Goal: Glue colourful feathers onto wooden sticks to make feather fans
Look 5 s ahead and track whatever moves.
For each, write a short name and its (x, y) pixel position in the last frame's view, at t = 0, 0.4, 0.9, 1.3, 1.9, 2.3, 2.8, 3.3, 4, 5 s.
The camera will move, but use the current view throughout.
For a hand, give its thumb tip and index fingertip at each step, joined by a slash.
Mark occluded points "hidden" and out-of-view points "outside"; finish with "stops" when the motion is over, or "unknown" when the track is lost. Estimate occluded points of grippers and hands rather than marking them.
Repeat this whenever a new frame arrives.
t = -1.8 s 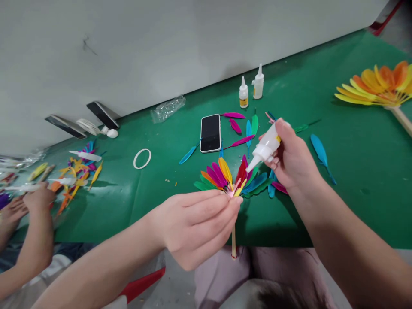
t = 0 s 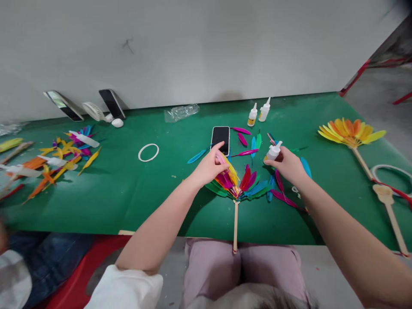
multicoloured feather fan with wooden handle: (236, 195) (236, 195) (236, 195) (236, 195) (236, 195) (236, 195) (235, 198) (232, 201) (231, 202) (227, 196)
yellow feather: (230, 170) (235, 173) (242, 174) (251, 167) (248, 175) (247, 178) (247, 183) (246, 185) (246, 185) (240, 182)
light pink feather: (222, 161) (228, 167) (234, 169) (231, 169) (235, 173) (236, 175) (236, 175) (236, 177) (237, 178) (234, 162)
left hand: (230, 166)/(224, 143) (235, 171)/(234, 147) (239, 180)/(242, 154) (236, 164)/(234, 174) (239, 169)/(241, 168) (239, 170)/(241, 169) (240, 173)/(241, 167) (239, 177)/(242, 164) (240, 178)/(244, 164) (236, 160)/(234, 143)
right hand: (265, 161)/(269, 154) (285, 166)/(288, 159) (240, 170)/(242, 173) (248, 166)/(253, 162) (245, 172)/(243, 162) (244, 174)/(243, 166) (243, 176)/(243, 175) (241, 179)/(240, 174) (239, 179)/(239, 174) (243, 169)/(242, 167)

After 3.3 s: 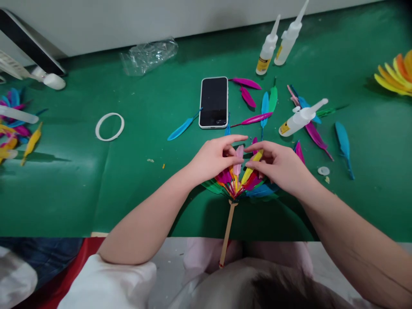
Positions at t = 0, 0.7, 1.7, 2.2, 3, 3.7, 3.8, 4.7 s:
multicoloured feather fan with wooden handle: (234, 194) (233, 197) (227, 197) stops
yellow feather: (252, 167) (252, 167) (244, 165) (244, 166) (237, 167) (234, 170) stops
light pink feather: (239, 160) (241, 160) (239, 138) (280, 151) (250, 168) (245, 169) stops
left hand: (243, 160)/(249, 139) (245, 160)/(252, 138) (242, 134)/(238, 102) (254, 151)/(255, 119) (238, 156)/(250, 129) (223, 188)/(232, 182) (225, 214)/(232, 206) (225, 213)/(235, 199)
right hand: (247, 163)/(245, 154) (244, 165)/(244, 154) (252, 149)/(251, 144) (269, 155)/(265, 157) (245, 170)/(243, 176) (239, 174)/(243, 178) (240, 171)/(242, 177) (239, 171)/(243, 175)

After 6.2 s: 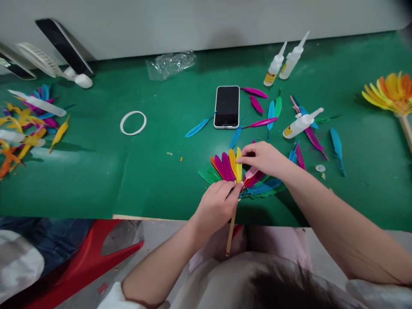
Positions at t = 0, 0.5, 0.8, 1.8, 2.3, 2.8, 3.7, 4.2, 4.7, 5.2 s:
light pink feather: (252, 173) (251, 169) (247, 170) (246, 162) stops
right hand: (236, 159)/(243, 164) (249, 165)/(252, 168) (245, 163)/(247, 167) (251, 164)/(255, 169) (250, 161)/(256, 168) (251, 160)/(256, 168) (251, 159)/(259, 167) (252, 159)/(256, 165) (255, 188)/(245, 182) (252, 195)/(242, 187)

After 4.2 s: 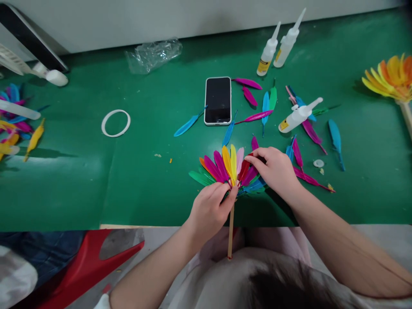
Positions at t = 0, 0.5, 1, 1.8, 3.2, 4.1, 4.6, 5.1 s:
right hand: (246, 157)/(251, 163) (250, 190)/(239, 184) (247, 197)/(237, 189) (243, 201)/(234, 190) (244, 166)/(258, 171) (244, 162)/(252, 168) stops

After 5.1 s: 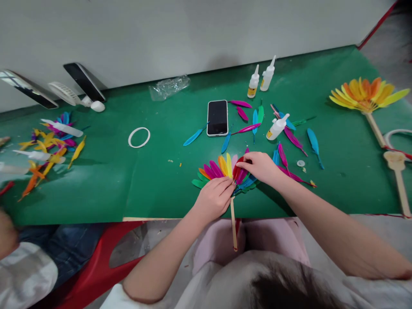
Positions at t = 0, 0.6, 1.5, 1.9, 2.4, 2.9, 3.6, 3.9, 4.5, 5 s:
left hand: (232, 194)/(238, 185) (233, 194)/(239, 185) (215, 179)/(221, 170) (220, 156)/(221, 139) (219, 156)/(220, 141) (226, 161)/(225, 140) (220, 162)/(221, 149) (218, 162)/(219, 150) (221, 160)/(219, 146) (222, 204)/(229, 192)
right hand: (237, 162)/(244, 168) (249, 175)/(237, 169) (238, 188)/(228, 181) (237, 194)/(225, 186) (236, 194)/(225, 185) (236, 196)/(225, 186) (235, 196)/(225, 185) (231, 197)/(225, 186) (247, 190)/(236, 179) (229, 205)/(225, 188)

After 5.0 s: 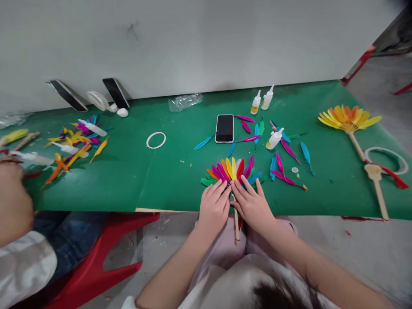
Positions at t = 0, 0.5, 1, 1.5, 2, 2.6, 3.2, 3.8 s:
multicoloured feather fan with wooden handle: (232, 185) (234, 188) (237, 190) (264, 212) (265, 218) (266, 222) (266, 224) (308, 201)
yellow feather: (234, 168) (235, 168) (238, 163) (253, 160) (243, 165) (244, 167) (242, 170) (293, 153)
light pink feather: (238, 166) (240, 166) (244, 162) (248, 167) (233, 171) (234, 173) (234, 175) (283, 154)
left hand: (227, 197)/(233, 187) (235, 224)/(234, 236) (243, 231)/(246, 240) (267, 271)/(269, 271) (209, 233)/(217, 206) (235, 220)/(231, 212) (196, 218)/(218, 192) (233, 230)/(228, 228)
right hand: (232, 199)/(230, 185) (238, 200)/(234, 185) (274, 209)/(266, 206) (263, 255)/(256, 249) (274, 269)/(264, 255) (276, 274)/(266, 258) (275, 276)/(266, 262) (302, 242)/(290, 226)

